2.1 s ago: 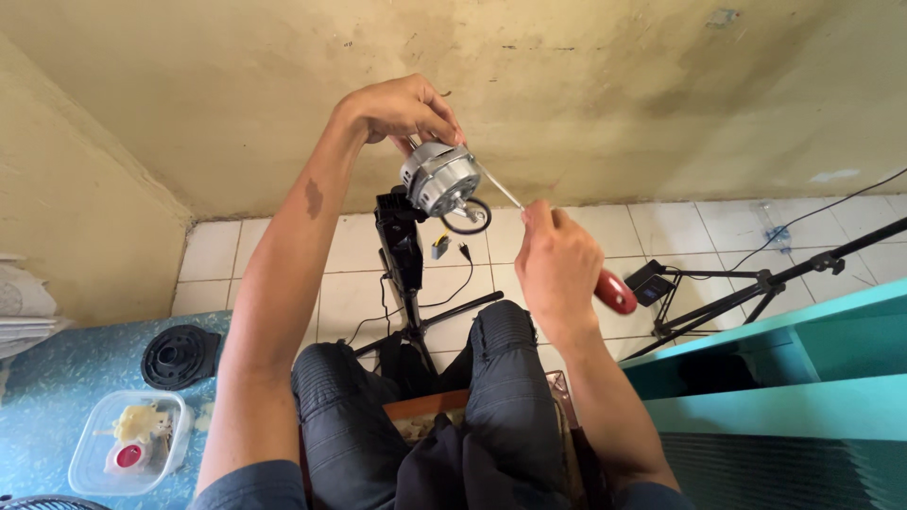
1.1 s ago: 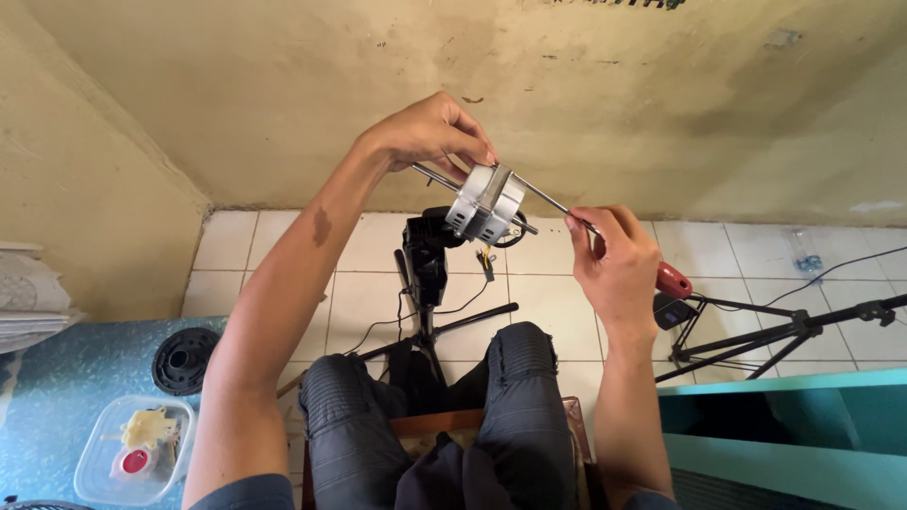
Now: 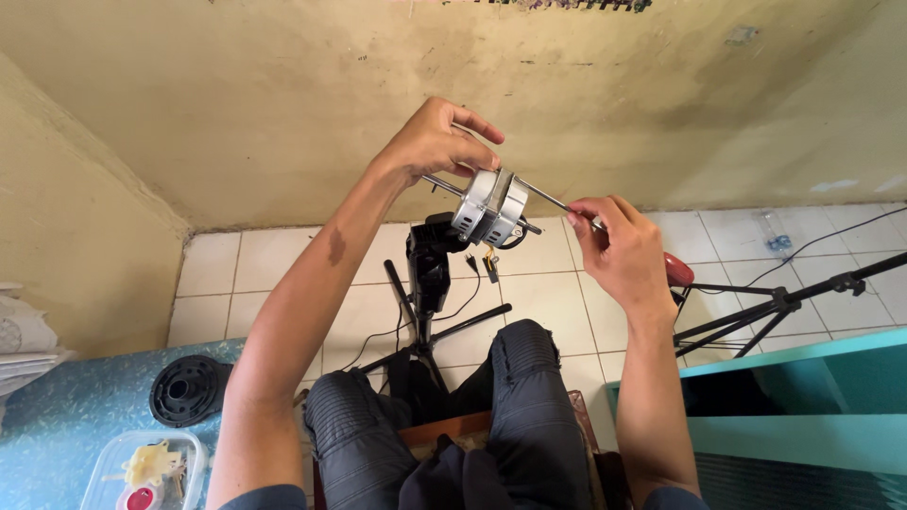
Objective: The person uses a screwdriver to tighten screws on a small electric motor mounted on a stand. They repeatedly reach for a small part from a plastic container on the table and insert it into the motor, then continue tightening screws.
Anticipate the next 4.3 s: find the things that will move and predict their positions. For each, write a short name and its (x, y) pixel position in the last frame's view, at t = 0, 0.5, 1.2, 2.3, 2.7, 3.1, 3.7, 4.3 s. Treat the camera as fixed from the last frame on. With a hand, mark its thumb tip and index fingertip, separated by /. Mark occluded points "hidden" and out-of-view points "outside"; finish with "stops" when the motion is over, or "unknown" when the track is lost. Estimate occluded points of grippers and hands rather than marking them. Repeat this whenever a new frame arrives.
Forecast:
right hand: (573, 216)/(578, 209) (571, 215)/(575, 210) (570, 207)/(574, 203) (554, 204)/(561, 203) (551, 202)/(551, 199) (548, 201)/(548, 199) (544, 201)/(549, 193) (541, 200)/(537, 195)

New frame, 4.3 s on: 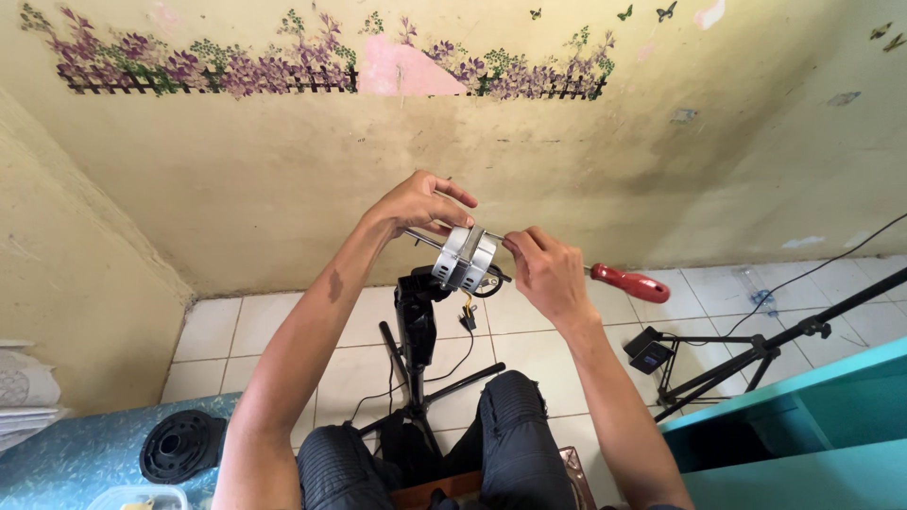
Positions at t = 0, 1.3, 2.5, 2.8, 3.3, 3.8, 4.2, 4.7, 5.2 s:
red-handled screwdriver: (578, 266) (578, 251) (571, 254) (573, 259) (568, 277) (552, 275) (555, 285) (564, 271) (571, 259)
left hand: (466, 224)/(471, 208) (461, 216)/(464, 202) (460, 213)/(463, 198) (461, 217)/(467, 200) (489, 283)/(481, 241) (488, 247)/(488, 227) (494, 280)/(492, 241) (501, 232)/(502, 222) (490, 230)/(470, 193)
right hand: (512, 247)/(509, 242) (519, 236)/(509, 231) (509, 231)/(502, 230) (495, 229)/(499, 238) (515, 241)/(505, 233) (507, 242)/(514, 210) (509, 245)/(515, 221) (523, 246)/(539, 224) (594, 287)/(593, 266)

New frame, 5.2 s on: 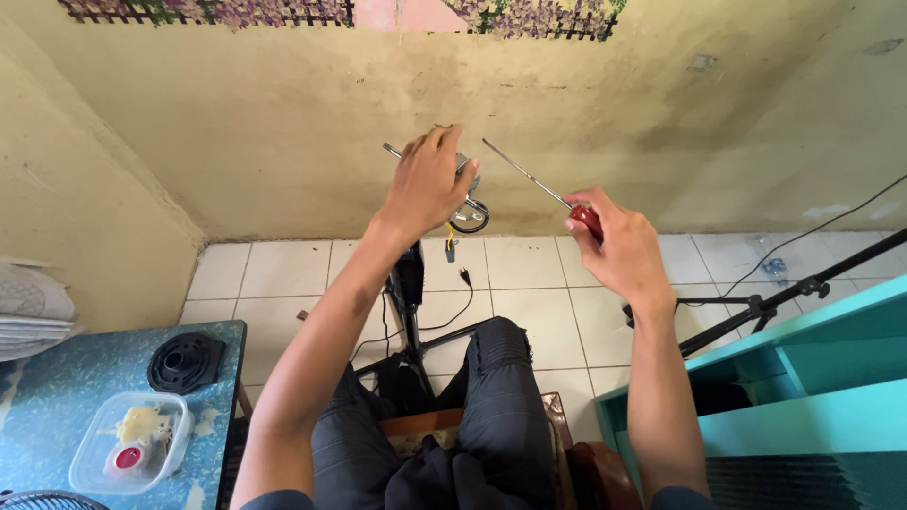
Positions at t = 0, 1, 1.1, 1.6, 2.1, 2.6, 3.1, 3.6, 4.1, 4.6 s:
red-handled screwdriver: (548, 191) (540, 214) (539, 212) (541, 207) (538, 215) (540, 216) (541, 214) (542, 211) (383, 222) (215, 355)
silver electric fan motor: (448, 180) (451, 179) (451, 179) (453, 176) (451, 176) (451, 179) (453, 178) (445, 179) (428, 175) (428, 175)
left hand: (474, 162)/(457, 125) (462, 157)/(461, 150) (464, 156)/(462, 148) (464, 156)/(462, 149) (462, 154)/(459, 147) (462, 158)/(459, 148) (463, 158)/(460, 148) (464, 159)/(458, 144) (244, 253)/(218, 273) (126, 449)/(125, 442)
right hand: (569, 219)/(569, 199) (555, 229)/(556, 227) (559, 221)/(559, 225) (561, 222)/(556, 222) (549, 234)/(561, 225) (557, 219)/(552, 226) (547, 226)/(550, 232) (551, 230)/(559, 225) (363, 259)/(367, 253) (210, 386)/(213, 378)

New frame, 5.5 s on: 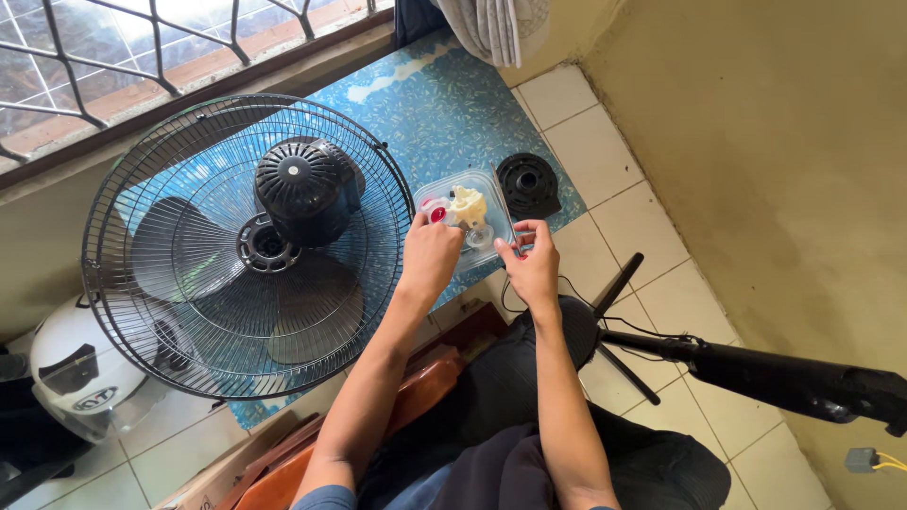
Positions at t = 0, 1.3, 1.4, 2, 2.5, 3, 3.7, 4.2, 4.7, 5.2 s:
red-handled screwdriver: (519, 248) (528, 251) (531, 250) (679, 322) outside outside outside outside outside outside
small metal screw: hidden hidden hidden hidden (878, 488) outside outside outside outside outside
left hand: (446, 242)/(449, 252) (458, 246)/(457, 248) (458, 237)/(455, 241) (635, 321)/(632, 309) (870, 503)/(883, 489) outside outside outside (906, 478)/outside (890, 491)/outside
right hand: (497, 240)/(517, 228) (503, 242)/(522, 233) (512, 241)/(529, 232) (657, 319)/(643, 311) (867, 492)/(863, 474) outside outside outside outside outside

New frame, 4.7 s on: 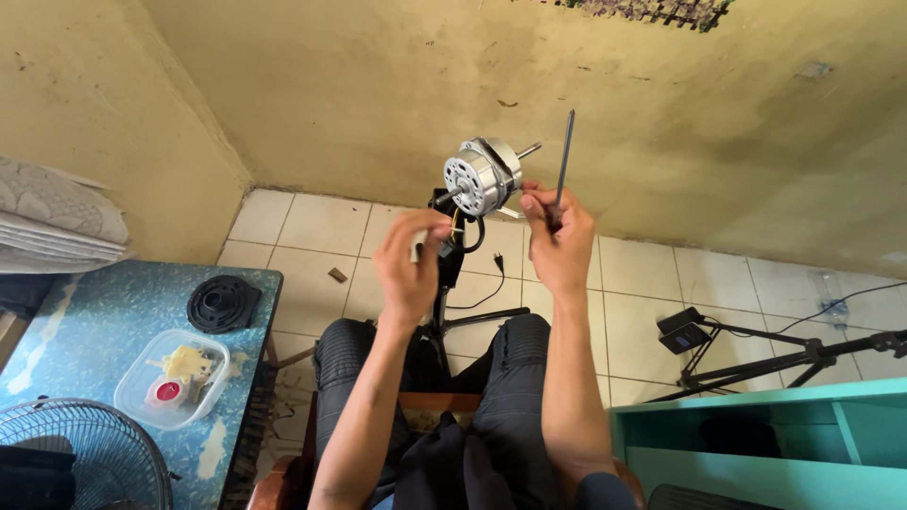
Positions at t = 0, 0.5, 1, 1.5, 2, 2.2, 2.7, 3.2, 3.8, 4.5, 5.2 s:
red-handled screwdriver: (560, 191) (538, 199) (556, 215) (547, 204) (545, 203) (547, 204) (549, 208) (542, 210) (540, 209) (531, 213) (530, 213)
small metal screw: (475, 230) (461, 229) (457, 194) (478, 205) (477, 206) hidden hidden hidden hidden hidden hidden
left hand: (439, 227)/(439, 221) (456, 237)/(457, 229) (447, 199)/(445, 190) (465, 214)/(470, 201) (469, 215)/(467, 208) (466, 210)/(449, 208) (475, 208)/(456, 205) (475, 206)/(454, 204) (469, 203)/(456, 198) (470, 212)/(460, 199) (463, 203)/(455, 200)
right hand: (527, 199)/(529, 207) (502, 206)/(505, 213) (520, 204)/(517, 206) (509, 199)/(511, 197) (501, 199)/(507, 201) (500, 199)/(505, 202) (505, 200)/(507, 198) (503, 197)/(517, 201) (499, 201)/(511, 205) (491, 204)/(503, 210) (489, 204)/(502, 213)

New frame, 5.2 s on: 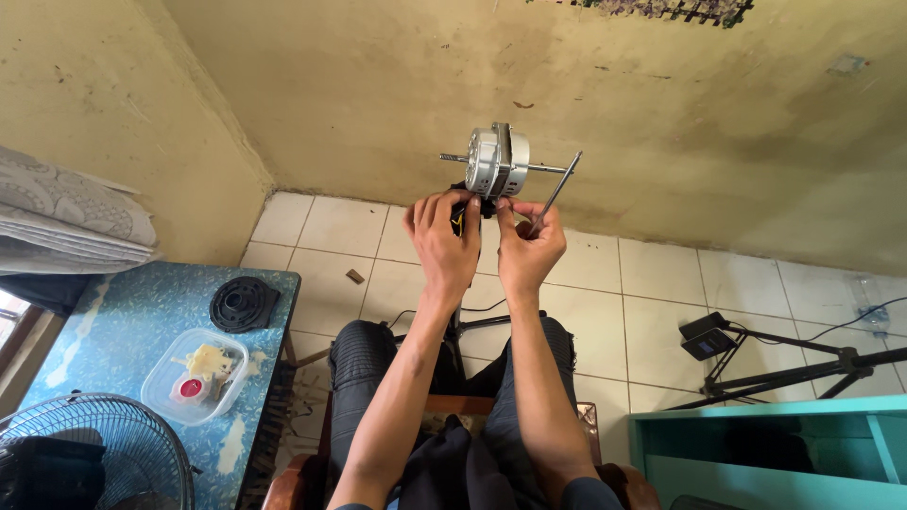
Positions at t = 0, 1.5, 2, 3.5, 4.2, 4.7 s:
right hand: (503, 202)/(515, 211) (505, 203)/(515, 201) (506, 201)/(515, 198) (511, 199)/(521, 197) (512, 200)/(521, 193) (510, 199)/(506, 201)

